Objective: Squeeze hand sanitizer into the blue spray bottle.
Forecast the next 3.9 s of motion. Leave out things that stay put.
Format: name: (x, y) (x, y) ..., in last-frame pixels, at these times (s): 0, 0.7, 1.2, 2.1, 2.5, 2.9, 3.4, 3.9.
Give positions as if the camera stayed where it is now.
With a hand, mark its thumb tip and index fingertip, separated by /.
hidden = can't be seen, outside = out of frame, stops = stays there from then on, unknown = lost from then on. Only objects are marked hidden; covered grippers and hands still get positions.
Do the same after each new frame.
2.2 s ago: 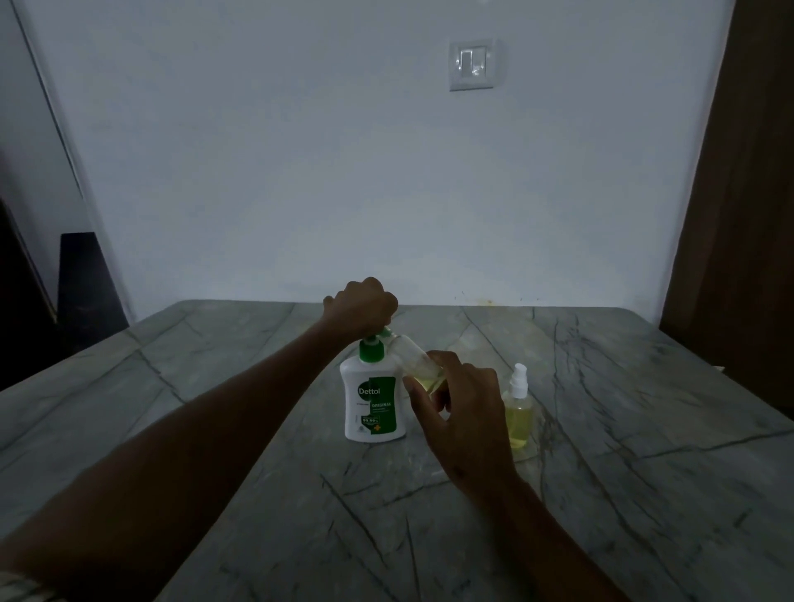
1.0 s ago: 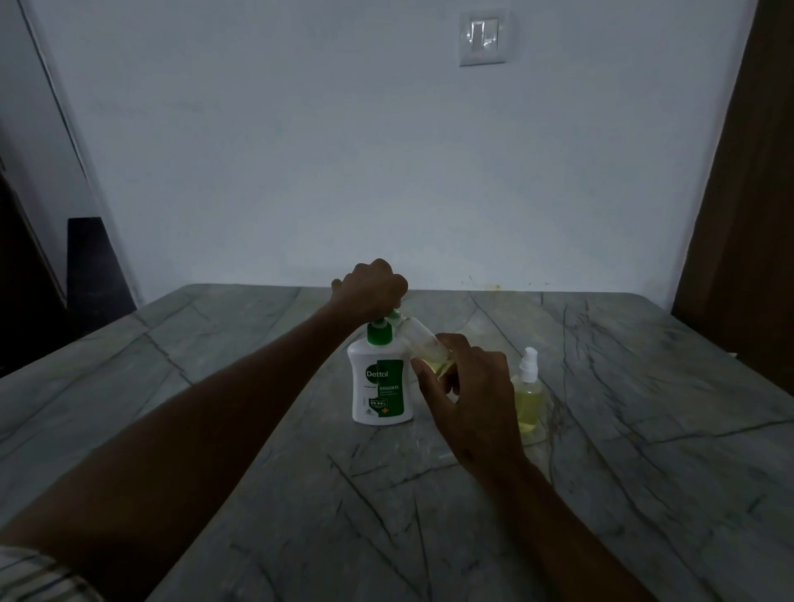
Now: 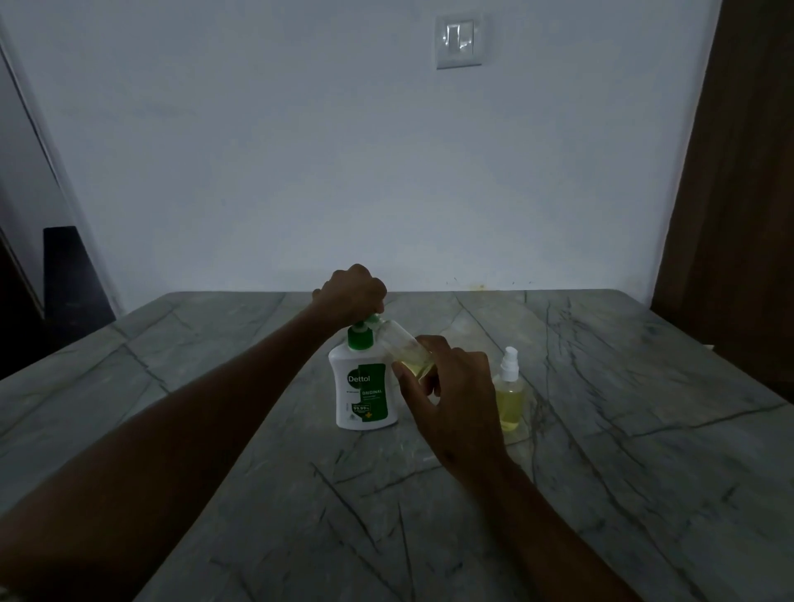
left hand: (385, 313)/(376, 314) (379, 301)/(375, 303) stops

